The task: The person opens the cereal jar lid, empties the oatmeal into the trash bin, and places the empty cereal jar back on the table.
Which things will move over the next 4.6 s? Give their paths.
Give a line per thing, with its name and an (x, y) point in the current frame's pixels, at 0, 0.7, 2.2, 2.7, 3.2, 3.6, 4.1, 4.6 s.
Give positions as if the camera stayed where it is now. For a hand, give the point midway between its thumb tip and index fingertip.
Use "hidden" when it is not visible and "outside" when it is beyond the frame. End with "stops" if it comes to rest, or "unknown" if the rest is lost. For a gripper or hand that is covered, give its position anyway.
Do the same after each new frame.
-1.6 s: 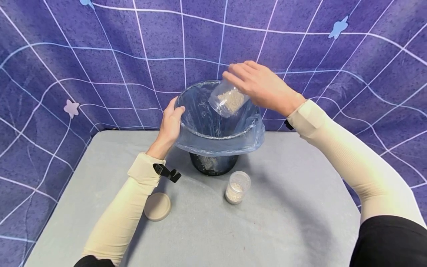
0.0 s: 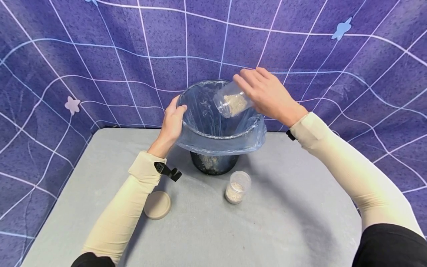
large clear plastic cereal jar: (236, 99) (234, 88) (233, 98) (236, 81) (233, 96) (234, 78) (233, 97) (233, 83)

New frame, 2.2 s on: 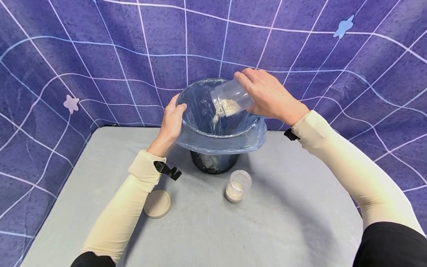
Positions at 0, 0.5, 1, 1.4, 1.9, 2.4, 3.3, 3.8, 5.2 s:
large clear plastic cereal jar: (234, 97) (236, 80) (234, 95) (235, 77) (233, 96) (234, 81) (232, 89) (234, 99) (232, 99)
right hand: (239, 91) (241, 81) (239, 91) (239, 79) (241, 92) (239, 81) (239, 84) (242, 93) (241, 90)

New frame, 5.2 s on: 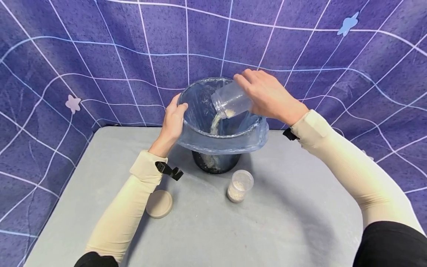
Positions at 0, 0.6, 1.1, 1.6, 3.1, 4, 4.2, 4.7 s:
large clear plastic cereal jar: (234, 99) (233, 86) (232, 100) (227, 89) (236, 96) (234, 84) (236, 96) (247, 85)
right hand: (243, 90) (241, 80) (240, 95) (236, 83) (244, 88) (242, 80) (244, 87) (251, 86)

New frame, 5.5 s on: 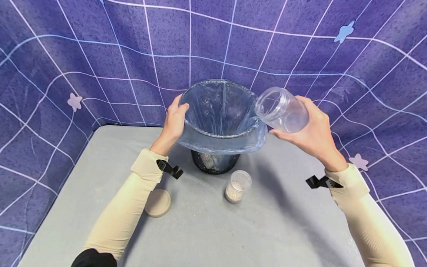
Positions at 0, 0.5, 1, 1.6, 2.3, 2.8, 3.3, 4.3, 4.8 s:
large clear plastic cereal jar: (282, 111) (295, 144) (288, 178) (256, 187) (217, 203) (208, 196) (203, 191) stops
right hand: (278, 116) (283, 151) (272, 182) (244, 191) (208, 204) (198, 199) (195, 193) stops

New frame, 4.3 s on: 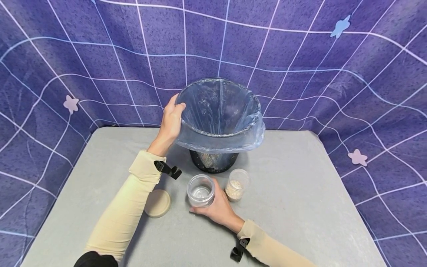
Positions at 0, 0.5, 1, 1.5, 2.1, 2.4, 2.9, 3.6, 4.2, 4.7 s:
small clear cup of oats: (237, 185) (237, 185) (237, 185) (237, 185) (237, 185) (238, 185) (238, 185) (238, 184) (246, 186) (255, 189)
right hand: (192, 194) (193, 195) (205, 204) (220, 213) (239, 195) (235, 187) (225, 187) (223, 189) (231, 191) (241, 194)

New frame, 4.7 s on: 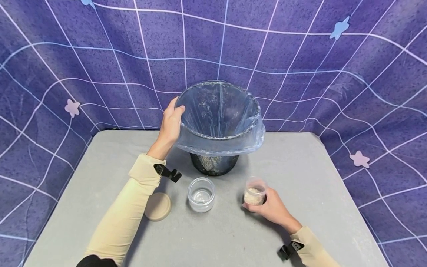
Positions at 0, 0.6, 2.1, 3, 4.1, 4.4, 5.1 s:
small clear cup of oats: (255, 192) (266, 190) (278, 181) (275, 182) (269, 188) (268, 190) (268, 192)
left hand: (179, 100) (179, 100) (179, 99) (206, 152) (254, 179) (254, 181) (254, 185)
right hand: (241, 196) (255, 196) (270, 187) (270, 190) (265, 194) (264, 194) (263, 197)

